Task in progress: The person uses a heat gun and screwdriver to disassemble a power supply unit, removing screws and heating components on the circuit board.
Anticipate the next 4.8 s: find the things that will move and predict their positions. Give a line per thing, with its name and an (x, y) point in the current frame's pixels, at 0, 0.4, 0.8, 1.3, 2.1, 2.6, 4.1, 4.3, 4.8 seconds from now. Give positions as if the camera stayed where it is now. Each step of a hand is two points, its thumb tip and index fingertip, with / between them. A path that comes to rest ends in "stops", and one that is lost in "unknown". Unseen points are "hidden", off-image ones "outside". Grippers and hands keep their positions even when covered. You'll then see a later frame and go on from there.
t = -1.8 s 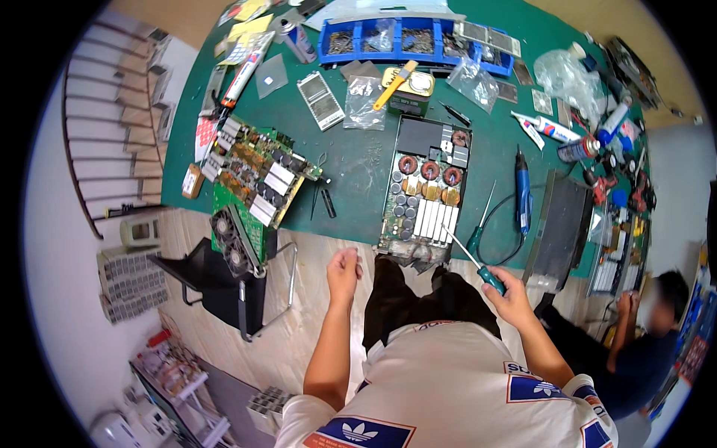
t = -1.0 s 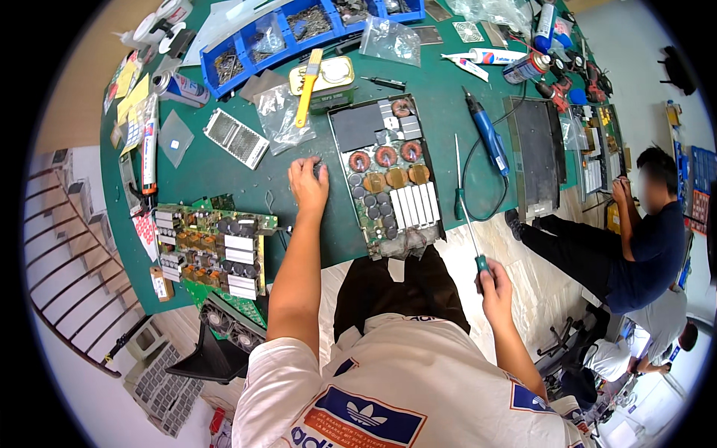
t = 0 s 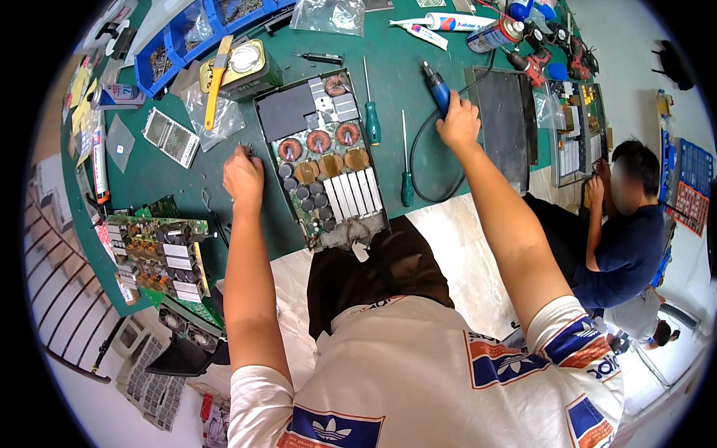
blue electric screwdriver: (440, 93) (448, 96) (454, 186) (355, 319) (359, 312) (361, 286) (332, 271) (327, 272) (324, 269)
left hand: (252, 157)/(246, 151) (259, 179)/(257, 173) (275, 246)/(277, 242) (273, 288)/(276, 281) (303, 275)/(307, 270) (333, 253)/(336, 252) (330, 256)/(343, 247) (326, 257)/(341, 248) (324, 252)/(336, 242)
right hand: (444, 120)/(455, 92) (448, 120)/(461, 109) (454, 219)/(464, 187) (401, 331)/(367, 304) (397, 329)/(365, 290) (398, 307)/(365, 268) (355, 292)/(323, 263) (348, 291)/(317, 262) (337, 291)/(317, 258)

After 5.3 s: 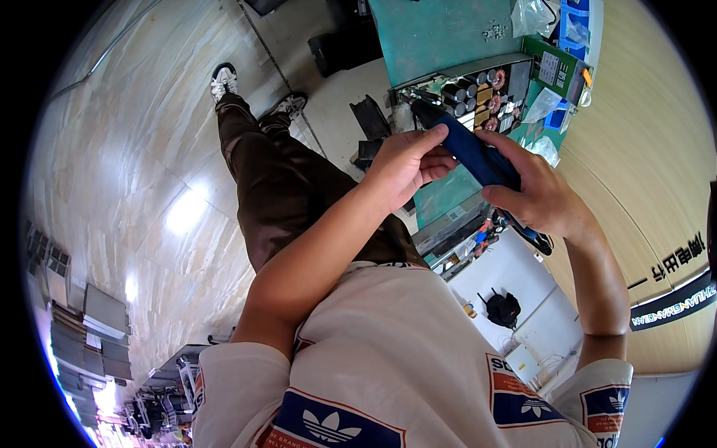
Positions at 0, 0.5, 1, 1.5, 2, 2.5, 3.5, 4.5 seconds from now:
blue electric screwdriver: (467, 149) (473, 144) (478, 135) (480, 132) (479, 133) (474, 134) (471, 137) (520, 322)
left hand: (441, 126)/(449, 140) (441, 110)/(461, 132) (458, 103)/(480, 130) (460, 103)/(480, 129) (457, 102)/(477, 128) (453, 101)/(475, 131) (449, 109)/(466, 131) (562, 345)/(563, 313)
right hand: (492, 193)/(482, 137) (511, 196)/(497, 132) (519, 179)/(505, 120) (520, 179)/(506, 123) (518, 177)/(505, 122) (512, 176)/(502, 126) (507, 183)/(496, 120) (474, 323)/(508, 305)

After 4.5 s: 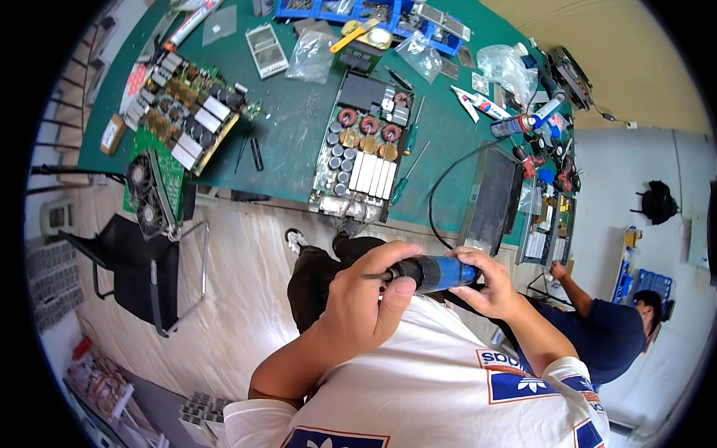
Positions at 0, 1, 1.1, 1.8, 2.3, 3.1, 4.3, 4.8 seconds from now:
blue electric screwdriver: (431, 273) (490, 258) (490, 254) (442, 174) (447, 168) stops
left hand: (407, 279)/(406, 246) (509, 231)/(462, 148) (500, 228)/(449, 145) (289, 260)/(283, 255) (278, 226)/(276, 218) (293, 196)/(296, 180) (301, 164)/(307, 150) (299, 165)/(303, 150)
right hand: (453, 291)/(460, 256) (500, 295)/(485, 248) (499, 290)/(483, 244) (431, 190)/(448, 187) (433, 183)/(454, 179) (434, 177)/(453, 181) (432, 177)/(449, 181) (431, 179)/(447, 183)

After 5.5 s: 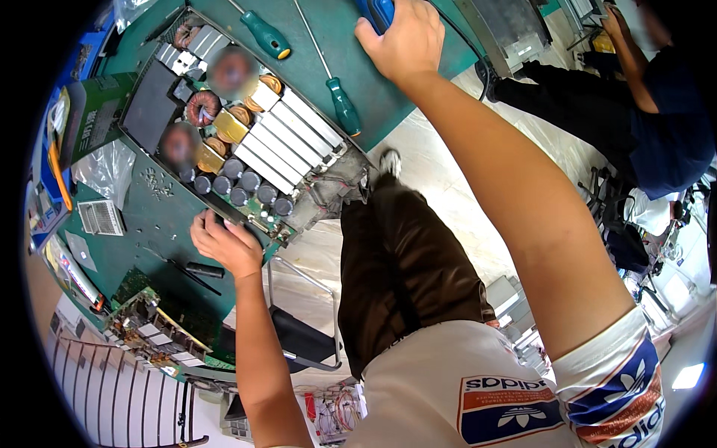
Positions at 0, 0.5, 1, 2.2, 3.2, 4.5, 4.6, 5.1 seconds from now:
blue electric screwdriver: (376, 9) hidden hidden (482, 173) (374, 116) (348, 110) (345, 109) (362, 131)
left hand: (228, 220)/(210, 209) (212, 216)/(195, 205) (197, 215)/(180, 206) (301, 276)/(289, 273) (375, 201)/(399, 160) (344, 212)/(359, 163) (342, 212)/(363, 166) (328, 192)/(364, 152)
right hand: (364, 20)/(395, 0) (366, 4)/outside outside (535, 270)/(509, 211) (436, 223)/(314, 170) (427, 210)/(271, 190) (424, 216)/(266, 186) (405, 212)/(309, 168)

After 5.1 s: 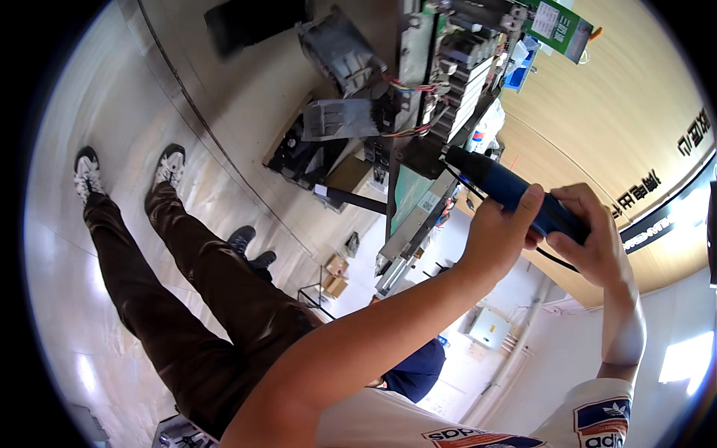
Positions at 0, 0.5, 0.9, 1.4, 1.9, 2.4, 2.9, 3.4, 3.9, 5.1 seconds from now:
blue electric screwdriver: (513, 193) (514, 184) (514, 181) (516, 183) (463, 187) (441, 172) stops
long screwdriver with dark green handle: hidden hidden hidden hidden hidden (427, 122) (491, 202) (509, 203) (505, 191) (508, 181)
left hand: (538, 182)/(537, 206) (534, 171)/(536, 190) (529, 169)/(532, 185) (532, 170)/(533, 187) (433, 257)/(420, 246) (382, 267)/(375, 260) (453, 247)/(443, 227) (519, 192)/(528, 211) (510, 174)/(524, 195) (512, 161)/(529, 188)
right hand: (552, 236)/(559, 192) (554, 229)/(557, 185) (558, 229)/(557, 187) (558, 227)/(556, 173) (463, 199)/(472, 186) (426, 132)/(410, 145) (475, 222)/(479, 206) (536, 234)/(538, 210) (531, 216)/(529, 192) (537, 205)/(533, 180)

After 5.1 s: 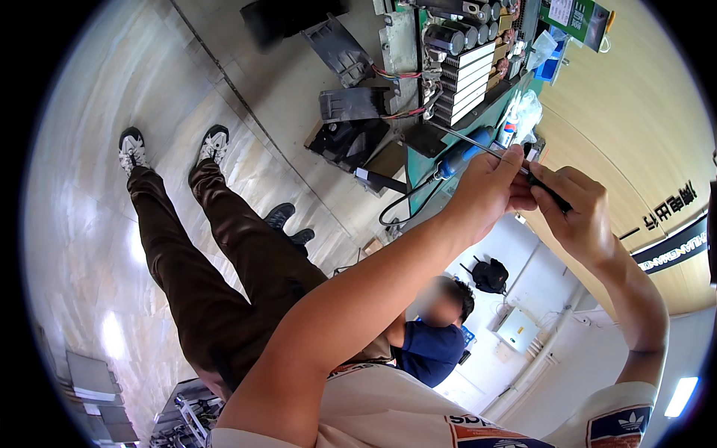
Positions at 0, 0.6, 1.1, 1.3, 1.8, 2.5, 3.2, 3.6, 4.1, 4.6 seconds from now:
long screwdriver with dark green handle: (511, 165) (509, 174) (527, 167) (527, 169) (535, 170) (514, 171) (517, 168) (518, 165) (527, 169) (529, 167)
left hand: (516, 145)/(536, 174) (508, 192)/(509, 210) (403, 233)/(412, 248) (387, 239)/(398, 251) (397, 232)/(408, 245) (532, 163)/(531, 190) (532, 169)/(535, 195) (554, 176)/(549, 192) (554, 183)/(550, 174) (558, 188)/(553, 172)
right hand: (541, 191)/(535, 164) (544, 187)/(533, 186) (559, 171)/(543, 194) (557, 175)/(543, 198) (554, 193)/(555, 183) (564, 188)/(545, 194) (554, 193)/(550, 205) (554, 197)/(561, 177) (568, 198)/(569, 191) (591, 187)/(575, 186)

